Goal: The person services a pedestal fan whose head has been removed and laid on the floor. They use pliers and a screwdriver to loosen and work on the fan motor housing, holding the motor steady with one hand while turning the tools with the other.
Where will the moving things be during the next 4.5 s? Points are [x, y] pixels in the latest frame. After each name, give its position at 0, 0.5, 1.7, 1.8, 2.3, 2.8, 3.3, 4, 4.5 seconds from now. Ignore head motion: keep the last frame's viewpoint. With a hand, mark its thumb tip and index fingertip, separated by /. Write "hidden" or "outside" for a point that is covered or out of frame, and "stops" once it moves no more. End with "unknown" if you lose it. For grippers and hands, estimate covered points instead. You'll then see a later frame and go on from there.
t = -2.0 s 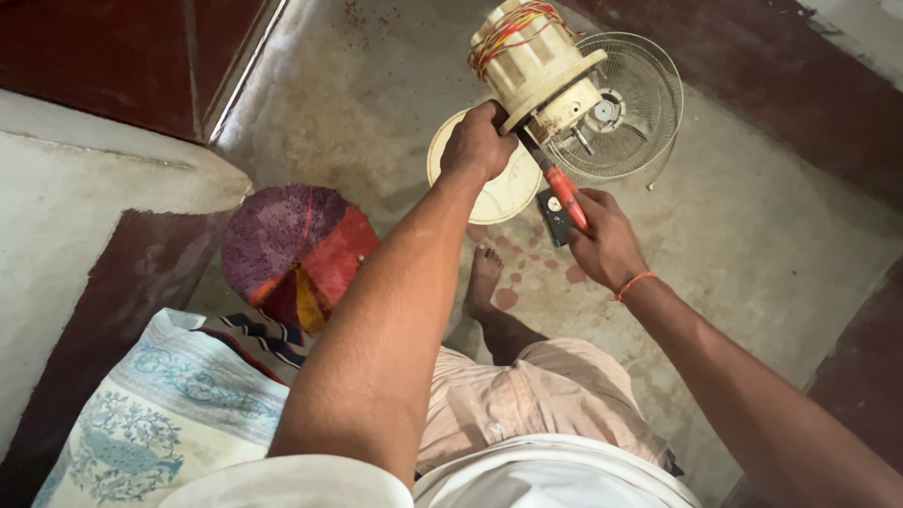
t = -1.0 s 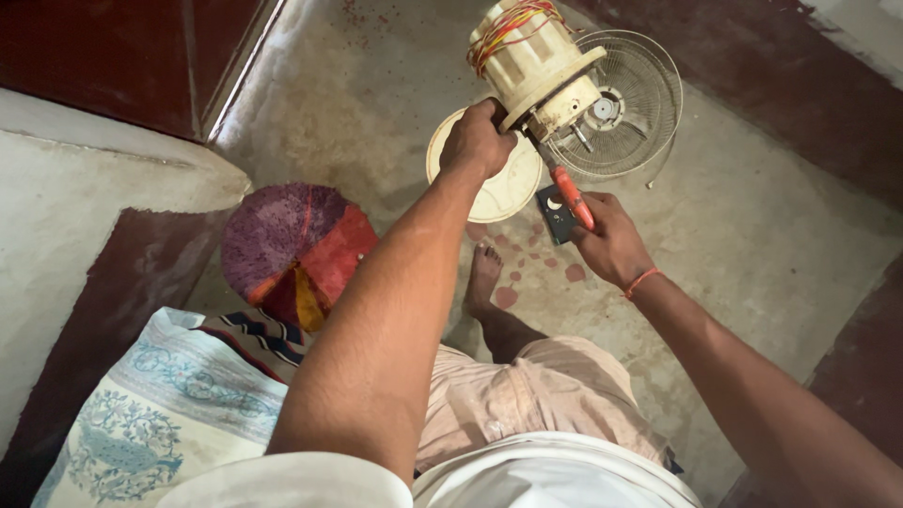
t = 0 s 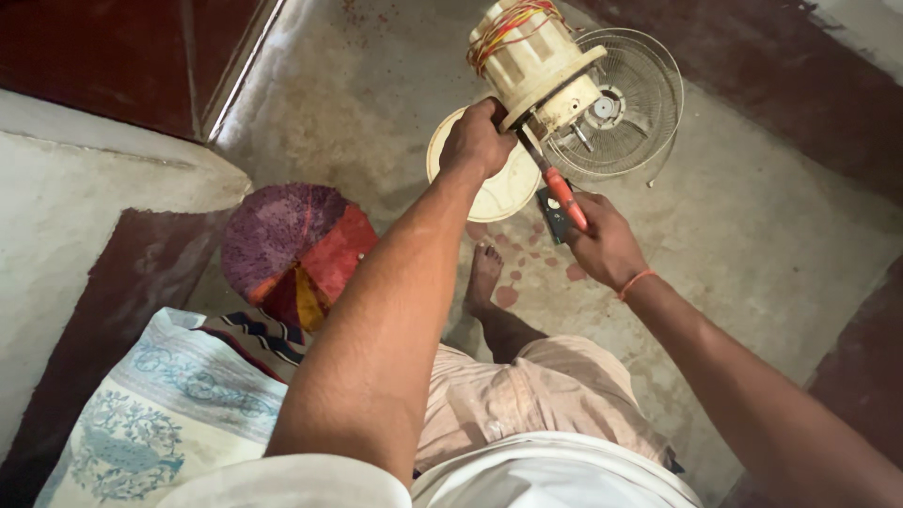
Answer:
right hand: [572, 236]/[561, 198] [578, 226]/[570, 186] [581, 231]/[570, 190] [579, 228]/[570, 190] [565, 235]/[534, 212] [571, 234]/[559, 209] [563, 234]/[548, 216] [565, 230]/[555, 203] [576, 231]/[561, 196]

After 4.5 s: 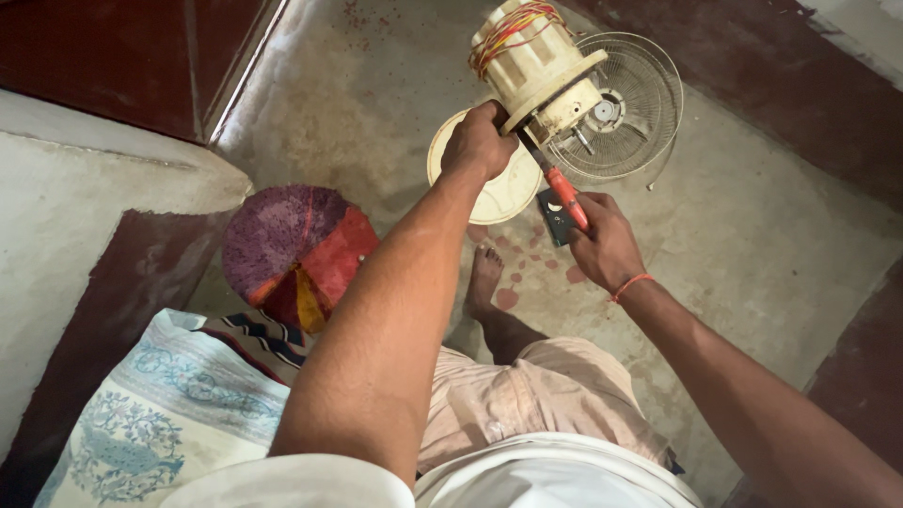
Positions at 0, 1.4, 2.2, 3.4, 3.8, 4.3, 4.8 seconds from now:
right hand: [576, 234]/[562, 199] [572, 238]/[557, 220] [574, 233]/[558, 202] [564, 227]/[560, 200] [570, 233]/[562, 223] [560, 245]/[549, 211] [570, 248]/[562, 203]

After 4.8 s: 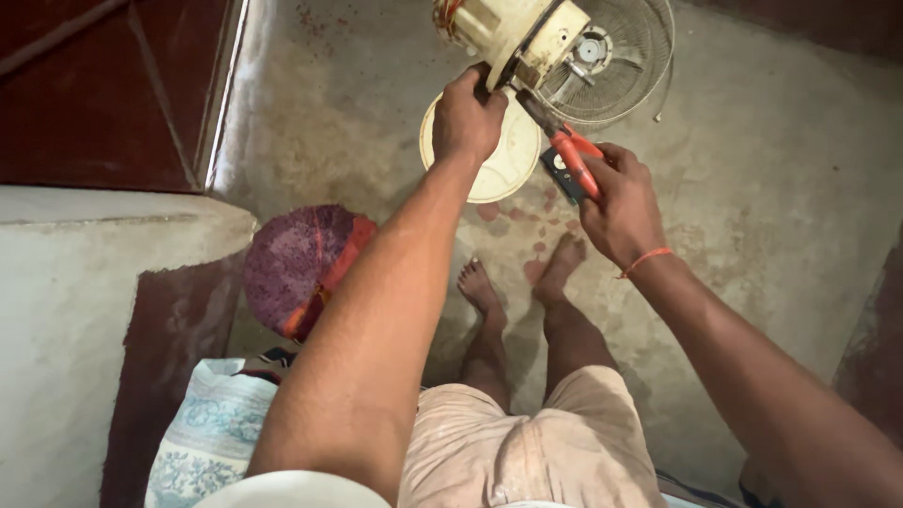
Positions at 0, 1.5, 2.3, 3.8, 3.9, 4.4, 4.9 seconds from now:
red-handled pliers: [563, 144] [555, 129] [554, 130] [547, 130] [548, 130] [548, 133] [562, 163]
right hand: [592, 198]/[572, 152] [582, 171]/[565, 139] [575, 168]/[564, 140] [572, 184]/[550, 169] [574, 183]/[552, 174] [575, 181]/[559, 184] [575, 216]/[556, 196]

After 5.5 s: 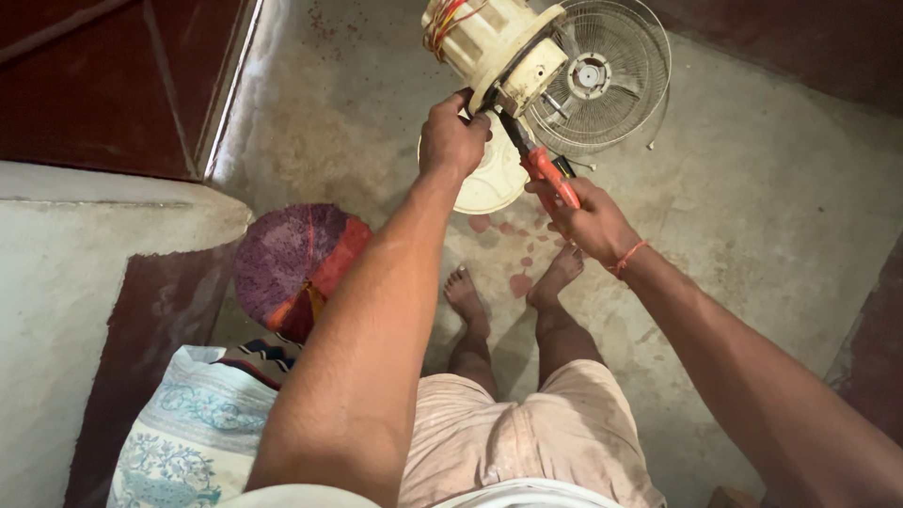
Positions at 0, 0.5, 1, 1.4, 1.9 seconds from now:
right hand: [554, 209]/[532, 192] [552, 204]/[524, 182] [552, 202]/[530, 185] [564, 208]/[559, 206] [555, 227]/[520, 203]

